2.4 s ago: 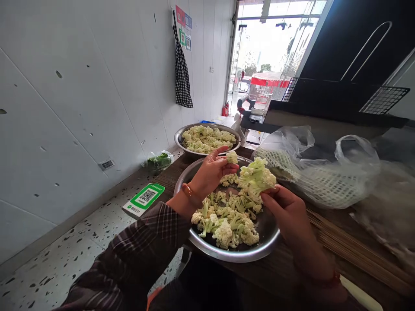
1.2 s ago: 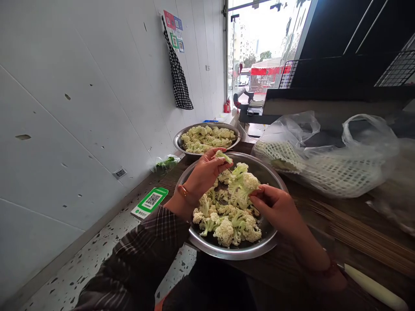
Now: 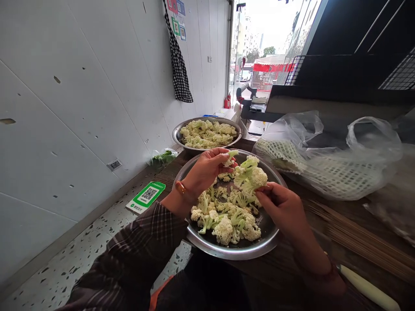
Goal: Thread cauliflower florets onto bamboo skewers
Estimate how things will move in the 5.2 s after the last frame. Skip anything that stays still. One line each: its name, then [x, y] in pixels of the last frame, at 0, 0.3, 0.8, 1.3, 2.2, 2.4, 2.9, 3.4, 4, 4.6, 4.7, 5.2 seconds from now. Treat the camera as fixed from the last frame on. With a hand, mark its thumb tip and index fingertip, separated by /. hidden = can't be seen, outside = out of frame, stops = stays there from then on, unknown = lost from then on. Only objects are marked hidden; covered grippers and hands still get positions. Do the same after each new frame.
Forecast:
bamboo skewer with cauliflower florets: [250, 176] [249, 176] [250, 176] [250, 176] [251, 175] [251, 174] [245, 176] [255, 171] [276, 163] stops
small cauliflower floret: [230, 159] [230, 159] [230, 158] [231, 159] [241, 166] [242, 164] [236, 168] [243, 164] hidden hidden hidden hidden
left hand: [233, 155]/[230, 155] [233, 155]/[230, 155] [233, 154]/[230, 155] [236, 156]/[232, 158] [243, 167]/[237, 169] [243, 164]/[238, 167] [242, 162]/[235, 166] [243, 157]/[243, 162] [244, 183]/[245, 184] [257, 196]/[259, 198] [255, 195]/[256, 197] [248, 191]/[248, 192]
right hand: [256, 192]/[254, 197] [254, 193]/[254, 197] [255, 193]/[254, 198] [256, 193]/[255, 199] [256, 191]/[257, 199] [256, 189]/[256, 195] [252, 194]/[249, 195] [262, 188]/[258, 191] [278, 180]/[273, 182] stops

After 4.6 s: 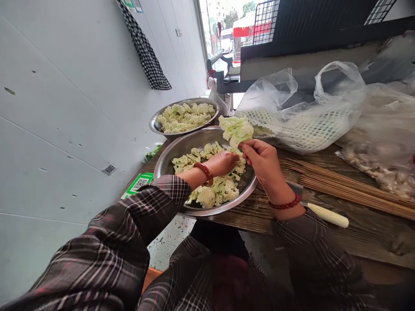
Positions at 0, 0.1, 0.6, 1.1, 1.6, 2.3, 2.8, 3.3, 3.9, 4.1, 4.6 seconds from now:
bamboo skewer with cauliflower florets: [237, 130] [237, 130] [238, 129] [237, 130] [239, 129] [239, 129] [239, 130] [232, 135] [220, 147] stops
small cauliflower floret: hidden hidden hidden hidden hidden hidden [215, 139] [209, 134] [199, 129] [200, 130] [204, 126]
left hand: [235, 166]/[237, 167] [234, 166]/[235, 167] [227, 163]/[226, 164] [227, 156]/[229, 152] [225, 157]/[224, 158] [223, 160]/[225, 158] [214, 138]/[212, 137] [209, 133]/[210, 130] [201, 128]/[197, 128] [201, 128]/[203, 124] [204, 132]/[203, 128]
right hand: [241, 145]/[238, 148] [241, 145]/[238, 149] [241, 145]/[239, 149] [241, 146]/[238, 149] [243, 145]/[239, 148] [243, 146]/[240, 150] [242, 146]/[239, 148] [237, 149]/[235, 153] [229, 161]/[228, 165] stops

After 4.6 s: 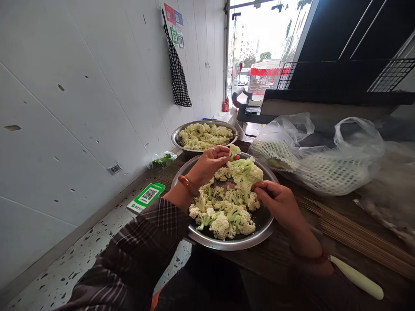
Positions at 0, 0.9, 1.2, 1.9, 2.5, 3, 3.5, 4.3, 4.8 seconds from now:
bamboo skewer with cauliflower florets: [246, 174] [245, 172] [245, 172] [245, 173] [246, 173] [246, 174] [246, 173] [254, 165] [258, 159]
small cauliflower floret: [233, 151] [234, 152] [234, 151] [235, 151] [235, 154] [235, 155] [237, 158] [248, 151] hidden
left hand: [234, 157]/[231, 152] [234, 155]/[233, 158] [234, 155]/[232, 158] [233, 156]/[231, 159] [234, 159]/[232, 162] [235, 161]/[233, 164] [235, 164]/[232, 169] [242, 150]/[247, 153] [267, 165]/[262, 160]
right hand: [254, 189]/[250, 191] [254, 189]/[250, 190] [254, 189]/[249, 189] [254, 189]/[250, 190] [255, 190]/[250, 193] [255, 190]/[250, 193] [255, 189]/[252, 195] [260, 183]/[256, 186] [261, 181]/[255, 180]

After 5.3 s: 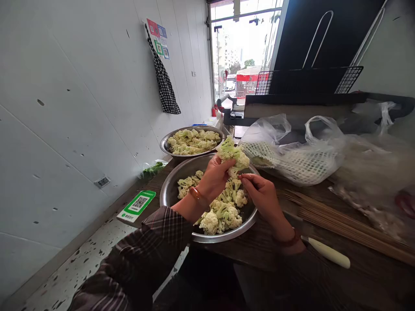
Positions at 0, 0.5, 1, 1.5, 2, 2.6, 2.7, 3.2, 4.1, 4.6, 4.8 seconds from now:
bamboo skewer with cauliflower florets: [233, 156] [234, 159] [236, 160] [237, 159] [234, 161] [238, 162] [238, 162] [237, 162] stops
left hand: [240, 159]/[236, 156] [243, 162]/[239, 157] [246, 164]/[241, 157] [247, 163]/[242, 157] [238, 158]/[232, 155] [244, 160]/[239, 157] [245, 160]/[239, 158] [233, 157]/[227, 145] [224, 150]/[223, 151] [224, 152]/[221, 153] [225, 152]/[222, 155]
right hand: [241, 179]/[236, 179] [242, 181]/[237, 180] [244, 180]/[239, 181] [244, 180]/[239, 181] [242, 182]/[237, 184] [243, 182]/[239, 185] stops

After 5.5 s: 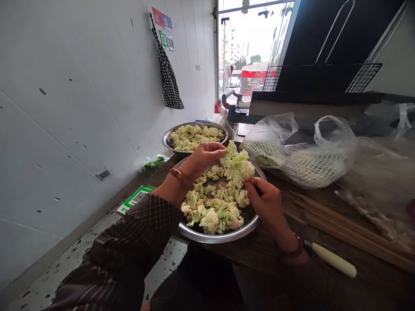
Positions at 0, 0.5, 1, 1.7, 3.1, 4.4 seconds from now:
bamboo skewer with cauliflower florets: [239, 164] [242, 165] [245, 163] [237, 164] [230, 170] [190, 137]
left hand: [231, 152]/[228, 154] [235, 154]/[231, 156] [239, 147]/[241, 156] [236, 156]/[232, 158] [214, 177]/[218, 171] [197, 211]/[201, 201]
right hand: [246, 183]/[243, 189] [248, 182]/[245, 189] [248, 180]/[244, 183] [243, 184]/[238, 185] [241, 186]/[240, 186] [196, 142]/[197, 146]

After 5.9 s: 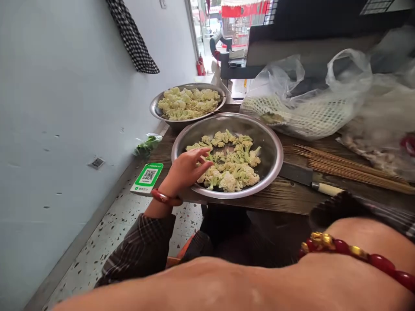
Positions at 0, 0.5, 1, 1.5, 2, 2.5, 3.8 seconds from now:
bare bamboo skewer: hidden hidden hidden hidden hidden [321, 153] [274, 180]
left hand: [212, 163]/[210, 151] [212, 162]/[211, 150] [212, 161]/[210, 149] [210, 158]/[209, 148] [210, 160]/[209, 151] [208, 162]/[209, 152] [193, 132]/[196, 126]

